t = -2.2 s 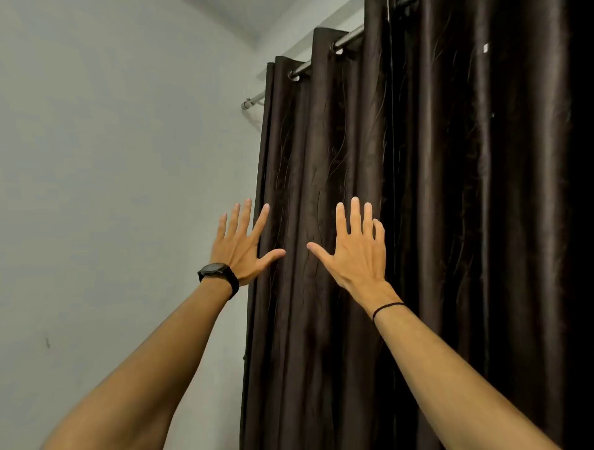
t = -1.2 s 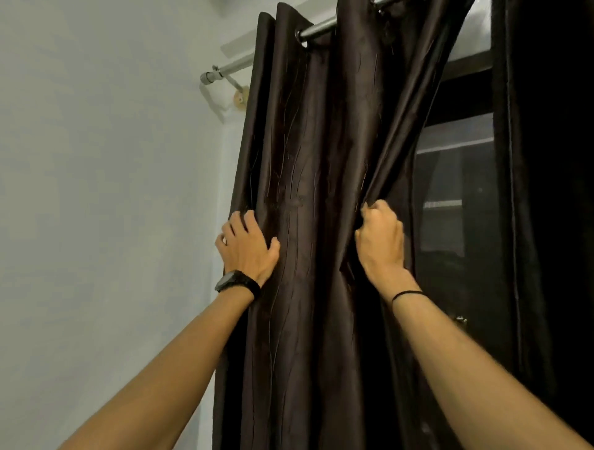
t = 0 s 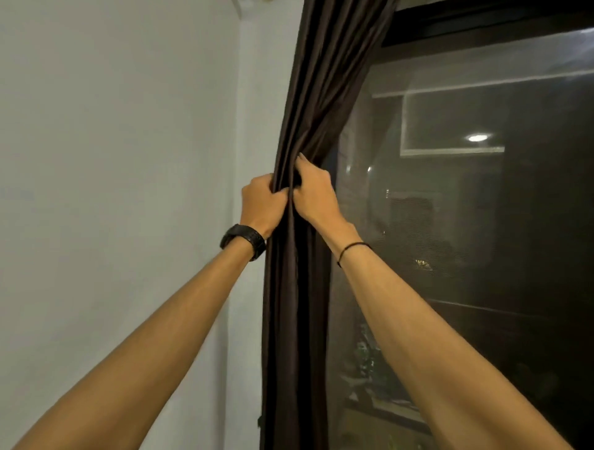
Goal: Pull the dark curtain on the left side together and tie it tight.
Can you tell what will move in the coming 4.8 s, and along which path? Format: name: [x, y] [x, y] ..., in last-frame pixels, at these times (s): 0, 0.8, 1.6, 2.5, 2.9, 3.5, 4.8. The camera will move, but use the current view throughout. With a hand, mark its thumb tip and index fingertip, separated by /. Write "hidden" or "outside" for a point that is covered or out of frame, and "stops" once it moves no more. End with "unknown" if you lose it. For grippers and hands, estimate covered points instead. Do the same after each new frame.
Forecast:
dark brown curtain: [297, 218] [324, 259] [322, 318] [318, 335] [306, 342] [330, 336] [362, 355]
left hand: [283, 189]/[286, 199] [314, 280]/[316, 253] [289, 366]/[295, 370] [321, 381]/[313, 352] [310, 381]/[312, 359] [328, 365]/[314, 367] [359, 409]/[372, 397]
right hand: [302, 186]/[291, 172] [327, 278]/[343, 234] [325, 392]/[327, 356] [355, 373]/[335, 356] [328, 406]/[320, 398] [355, 378]/[356, 400] [370, 401]/[369, 378]

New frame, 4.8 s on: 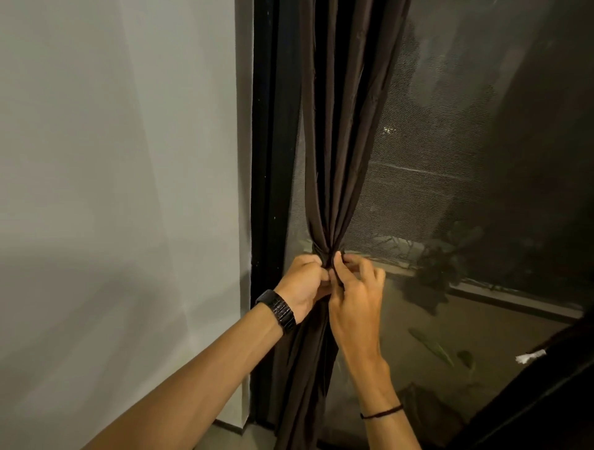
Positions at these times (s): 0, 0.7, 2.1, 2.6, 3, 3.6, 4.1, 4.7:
dark brown curtain: [331, 227] [338, 228] [327, 231] [318, 234] [322, 235] [262, 213] hidden hidden
left hand: [323, 283]/[339, 271] [351, 262]/[352, 273] [321, 278]/[327, 281] [311, 281]/[318, 283] [310, 283]/[313, 285] [233, 247]/[227, 236] [272, 211]/[272, 209] [395, 114]/[401, 41]
right hand: [337, 276]/[338, 253] [344, 280]/[337, 277] [326, 264]/[323, 254] [319, 297]/[319, 277] [321, 288]/[319, 282] [379, 287]/[376, 267] [316, 260]/[327, 260] [414, 136]/[451, 75]

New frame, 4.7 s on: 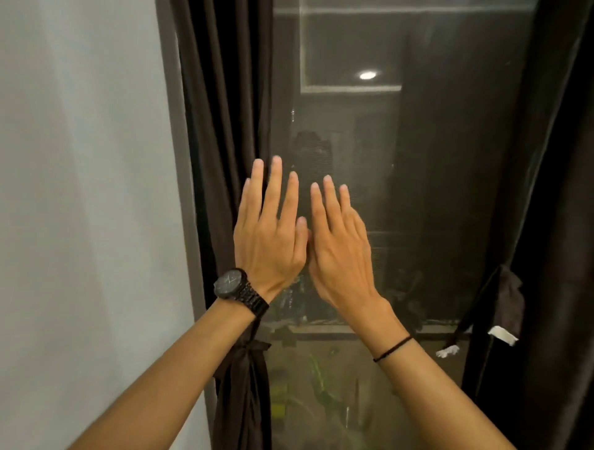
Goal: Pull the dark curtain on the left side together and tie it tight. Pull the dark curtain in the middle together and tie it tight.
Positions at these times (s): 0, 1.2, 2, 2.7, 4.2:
dark brown curtain: [548, 241] outside outside outside [589, 190]
left hand: [295, 216]/[286, 175] outside outside outside outside/[571, 215]
right hand: [311, 227]/[322, 188] outside outside outside [568, 246]/[590, 234]

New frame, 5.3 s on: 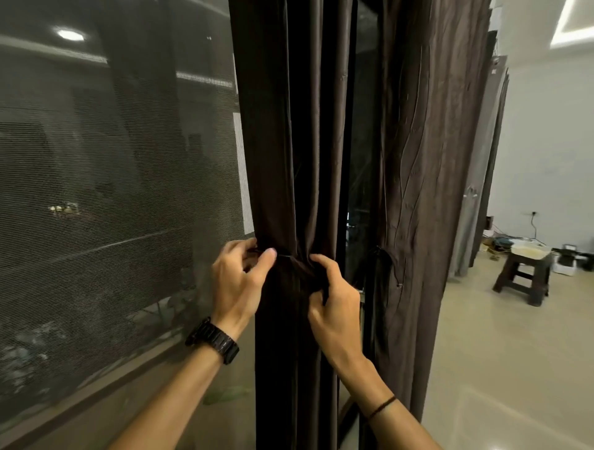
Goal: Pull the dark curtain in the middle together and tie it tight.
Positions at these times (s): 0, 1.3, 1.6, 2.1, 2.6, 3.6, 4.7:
dark brown curtain: [297, 232] [314, 233] [321, 238] [323, 238] [319, 243] [316, 244] [325, 242]
left hand: [275, 249]/[269, 241] [328, 248]/[314, 263] [318, 255]/[326, 288] [332, 269]/[343, 274] [328, 263]/[342, 270] [323, 285]/[329, 277] [311, 282]/[311, 280]
right hand: [323, 292]/[314, 253] [327, 258]/[331, 263] [342, 260]/[332, 263] [341, 258]/[342, 268] [345, 293]/[334, 279] [321, 268]/[318, 260] [334, 290]/[342, 277]

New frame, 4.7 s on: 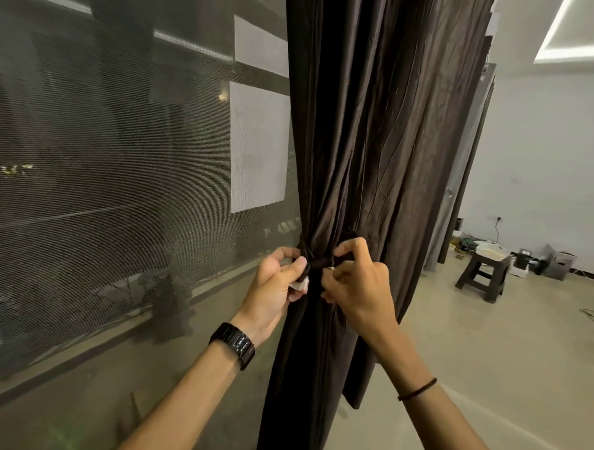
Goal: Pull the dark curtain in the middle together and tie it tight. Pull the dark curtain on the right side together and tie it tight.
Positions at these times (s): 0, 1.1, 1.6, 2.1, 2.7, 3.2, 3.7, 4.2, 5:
dark brown curtain: [320, 223] [307, 21] [307, 21] [307, 21] [307, 21] [307, 21] [307, 21] [307, 21] hidden
dark brown curtain: [390, 204] [390, 204] [390, 204] [390, 204] [460, 74] [438, 58] [462, 46] [430, 45] [402, 133]
left hand: [304, 261]/[304, 259] [359, 174]/[354, 170] [453, 112]/[448, 66] [420, 94]/[444, 42] [412, 61]/[425, 14] [436, 27]/outside [422, 42]/outside [405, 43]/outside [368, 149]/[395, 95]
right hand: [326, 271]/[336, 257] [364, 207]/[366, 179] [440, 129]/[457, 94] [437, 109]/[455, 90] [430, 62]/[429, 66] [422, 8]/[412, 24] [429, 42]/[426, 46] [419, 25]/[416, 33] [406, 162]/[399, 149]

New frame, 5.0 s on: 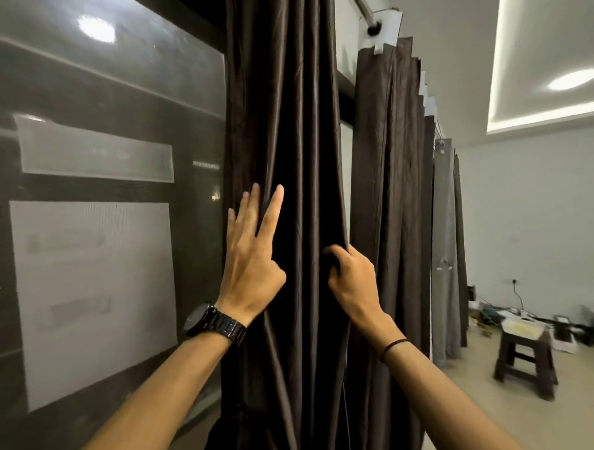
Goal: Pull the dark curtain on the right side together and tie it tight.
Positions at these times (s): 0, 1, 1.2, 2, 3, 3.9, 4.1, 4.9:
dark brown curtain: [288, 241] [301, 301] [294, 298] [304, 308] [310, 305] [308, 301] [306, 302] [313, 298]
left hand: [259, 265]/[271, 185] [277, 341]/[270, 341] [287, 382]/[269, 361] [286, 369]/[280, 359] [319, 376]/[317, 367] [311, 376]/[314, 363] [307, 372]/[308, 357] [327, 369]/[306, 379]
right hand: [340, 269]/[325, 251] [328, 344]/[332, 336] [291, 382]/[291, 369] [295, 396]/[327, 354] [300, 404]/[323, 356] [332, 386]/[312, 356] [314, 376]/[301, 360] [332, 379]/[331, 381]

